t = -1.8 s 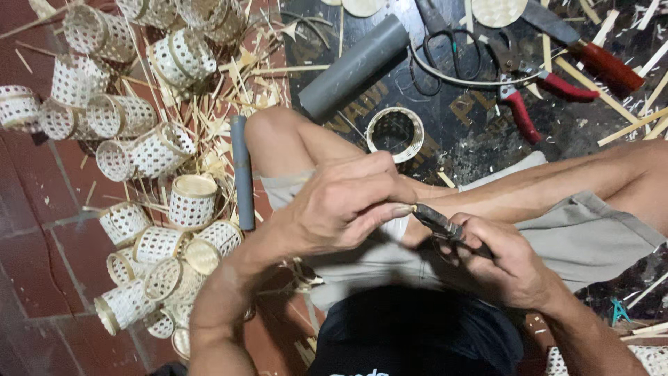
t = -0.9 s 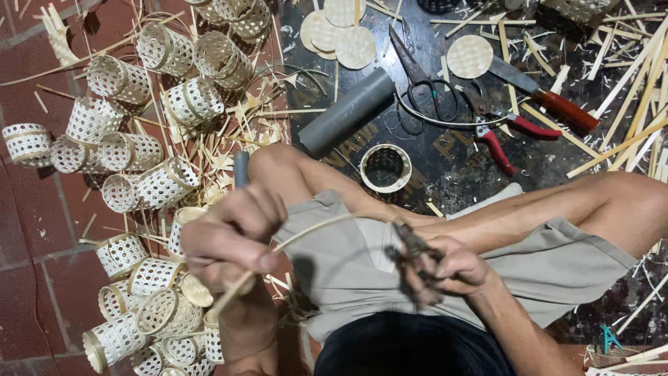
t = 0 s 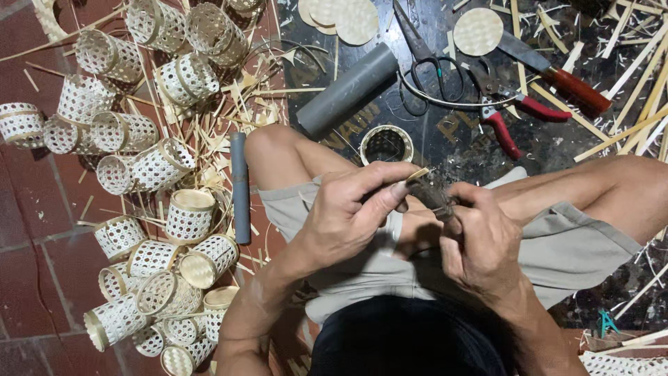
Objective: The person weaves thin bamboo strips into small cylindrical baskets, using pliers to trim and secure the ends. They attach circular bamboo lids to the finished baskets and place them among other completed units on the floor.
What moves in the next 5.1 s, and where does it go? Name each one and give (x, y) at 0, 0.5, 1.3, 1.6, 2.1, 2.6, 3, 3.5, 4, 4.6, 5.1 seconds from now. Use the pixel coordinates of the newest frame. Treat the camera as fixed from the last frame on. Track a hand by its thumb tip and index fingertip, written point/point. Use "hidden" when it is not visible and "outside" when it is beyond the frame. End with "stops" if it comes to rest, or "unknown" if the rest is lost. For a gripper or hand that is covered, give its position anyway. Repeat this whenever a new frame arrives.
dark metal pliers: (440, 205) (442, 202) (433, 210) (416, 227) (455, 145) stops
thin bamboo strip: (402, 183) (405, 187) (404, 197) (384, 206) (284, 202) (392, 214) (401, 211) (394, 148) (397, 140) (402, 141) (402, 136)
left hand: (398, 189)/(410, 169) (400, 196)/(406, 183) (400, 204)/(402, 198) (371, 211)/(376, 205) (173, 225)/(202, 217) (288, 219)/(305, 224) (345, 227)/(344, 224) (376, 213)/(382, 201) (374, 203)/(382, 187) (381, 207)/(382, 195) (383, 205)/(389, 196)
right hand: (453, 221)/(457, 208) (454, 228)/(453, 217) (443, 241)/(442, 232) (437, 247)/(440, 242) (465, 163)/(470, 149) (514, 213)/(486, 211) (481, 250)/(463, 232) (416, 223)/(415, 204) (407, 209)/(405, 190) (406, 214)/(406, 195) (410, 201)/(413, 188)

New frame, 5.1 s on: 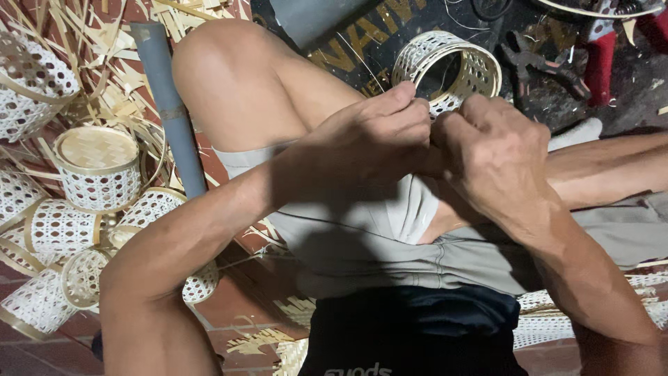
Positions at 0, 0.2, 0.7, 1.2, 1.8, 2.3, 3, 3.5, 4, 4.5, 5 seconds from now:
thin bamboo strip: (455, 48) (455, 53) (447, 62) (426, 58) (451, 86) (408, 189) hidden hidden (406, 192) (355, 224) (363, 201)
open woven bamboo cylinder basket: (446, 75) (447, 73) (445, 85) (437, 84) (479, 133) (425, 251) (444, 212) (458, 225) (417, 247) (364, 252) (378, 249)
left hand: (410, 165)/(420, 153) (405, 163)/(405, 150) (393, 155)/(399, 146) (406, 149)/(410, 130) (409, 183)/(422, 163) (377, 269)/(392, 247) (423, 266)/(439, 259) (422, 256)/(436, 233) (379, 295)/(389, 277) (353, 306)/(348, 291) (352, 273)/(358, 266)
right hand: (442, 153)/(452, 138) (459, 137)/(449, 127) (440, 158)/(449, 141) (433, 144)/(443, 138) (447, 184)/(465, 171) (444, 245)/(428, 230) (463, 230)/(452, 211) (478, 225)/(462, 212) (425, 264)/(402, 259) (393, 275)/(391, 264) (394, 256)/(389, 251)

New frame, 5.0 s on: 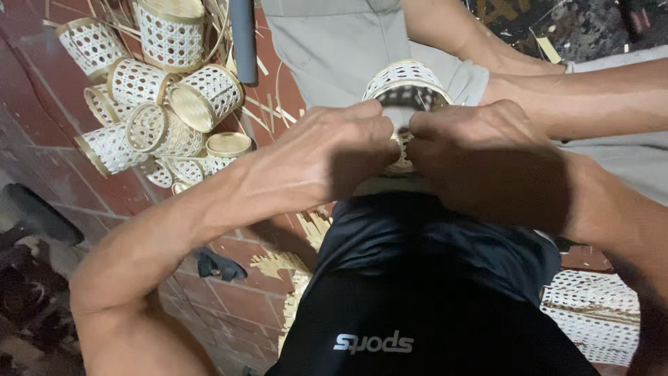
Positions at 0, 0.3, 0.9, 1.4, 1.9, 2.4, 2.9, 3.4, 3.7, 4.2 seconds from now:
thin bamboo strip: (407, 85) (435, 73) (417, 43) (371, 100) (410, 75) (425, 40) (451, 114) (461, 149) (457, 134) (503, 55)
open woven bamboo cylinder basket: (407, 107) (425, 104) (412, 90) (394, 105) (412, 89) (418, 84) (429, 114) (456, 134) (450, 129) (504, 88)
left hand: (376, 167)/(384, 159) (390, 141)/(399, 122) (356, 99)/(362, 58) (351, 140)/(341, 96) (362, 157)/(373, 147) (380, 144)/(387, 130) (392, 204)/(393, 197) (379, 210)/(394, 202) (399, 203)/(421, 195) (415, 144)/(436, 136)
right hand: (429, 165)/(425, 159) (437, 158)/(434, 150) (452, 91)/(468, 51) (409, 137)/(412, 107) (425, 152)/(425, 135) (467, 148)/(449, 128) (479, 199)/(462, 172) (459, 215)/(459, 196) (443, 219)/(449, 189) (489, 179)/(506, 165)

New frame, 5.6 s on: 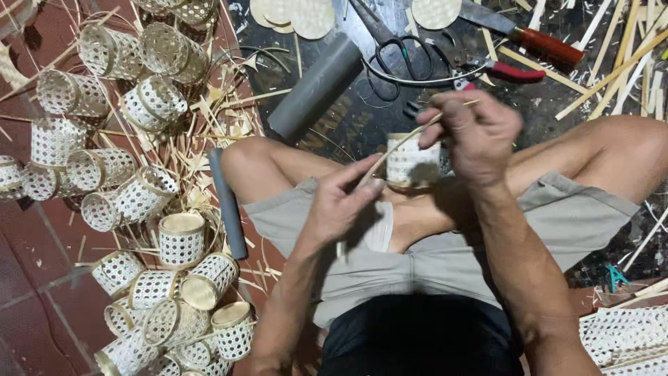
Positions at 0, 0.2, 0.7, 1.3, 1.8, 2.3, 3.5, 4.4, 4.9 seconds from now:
thin bamboo strip: (386, 155) (382, 184) (378, 188) (360, 181) (379, 191) (356, 204) (286, 179) (304, 177) (298, 235)
red-handled pruning shears: (475, 73) (475, 73) (475, 73) (475, 73) (475, 73) (475, 73) hidden (428, 210) (495, 88)
left hand: (377, 184)/(379, 156) (387, 186)/(392, 162) (380, 187)/(384, 168) (369, 165)/(356, 163) (376, 202)/(376, 198) (337, 215)/(331, 198) (372, 179)/(366, 170) (355, 198)/(351, 196) (230, 224)/(242, 214)
right hand: (450, 103)/(441, 97) (415, 115)/(420, 109) (399, 129)/(400, 116) (418, 119)/(413, 111) (395, 151)/(401, 154) (391, 158)/(386, 168) (536, 163)/(538, 98) (457, 211)/(439, 167) (496, 119)/(511, 71)

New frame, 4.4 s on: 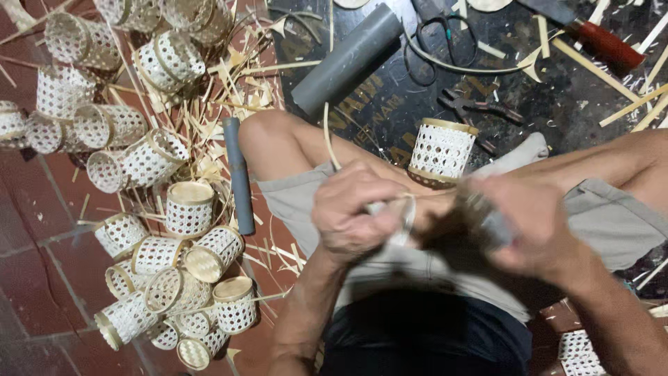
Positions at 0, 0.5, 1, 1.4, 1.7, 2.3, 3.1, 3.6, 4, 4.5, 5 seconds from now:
thin bamboo strip: (336, 163) (319, 224) (313, 226) (316, 224) (318, 229) (345, 215) (480, 217) (459, 215) (413, 129) (417, 128) (414, 134)
open woven bamboo cylinder basket: (441, 153) (441, 153) (439, 134) (420, 127) (422, 131) (420, 137) (410, 149) (413, 144) (410, 150) (414, 149) (410, 156)
red-handled pruning shears: (482, 217) (549, 85) (538, 95) stops
left hand: (390, 192)/(387, 190) (249, 204)/(263, 196) (253, 195)/(266, 187) (255, 190)/(271, 185) (244, 195)/(263, 194) (249, 193)/(266, 187) (397, 124)/(403, 105) (343, 205)/(358, 204) (388, 196)/(392, 185) (389, 190)/(393, 178) (383, 195)/(384, 187)
right hand: (490, 215)/(482, 167) (535, 119)/(563, 68) (450, 153)/(459, 145) (465, 123)/(465, 113) (464, 125)/(463, 115) (470, 208)/(448, 202) (616, 244)/(591, 238) (572, 197)/(551, 205) (420, 207)/(425, 193) (413, 188)/(416, 180) (409, 188)/(412, 184)

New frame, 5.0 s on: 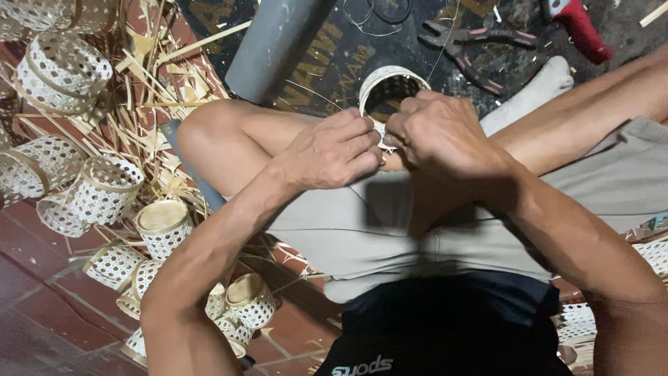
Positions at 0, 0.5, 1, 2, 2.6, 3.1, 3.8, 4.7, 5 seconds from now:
thin bamboo strip: (391, 73) (387, 74) (389, 73) (396, 68) (392, 77) (394, 79) (385, 101) (391, 73) (391, 63)
open woven bamboo cylinder basket: (392, 104) (389, 103) (390, 102) (396, 97) (392, 104) (393, 109) (386, 116) (390, 103) (391, 94)
left hand: (368, 163)/(366, 155) (375, 169)/(380, 156) (361, 165)/(372, 146) (372, 157)/(381, 143) (366, 162)/(379, 147) (373, 162)/(382, 144) (366, 167)/(366, 156) (379, 157)/(391, 138) (380, 145)/(392, 127)
right hand: (398, 143)/(401, 137) (408, 157)/(402, 142) (409, 186)/(398, 154) (406, 130)/(406, 126) (408, 149)/(415, 143) (398, 170)/(393, 122) (404, 165)/(398, 152) (414, 147)/(403, 140) (415, 136)/(404, 129)

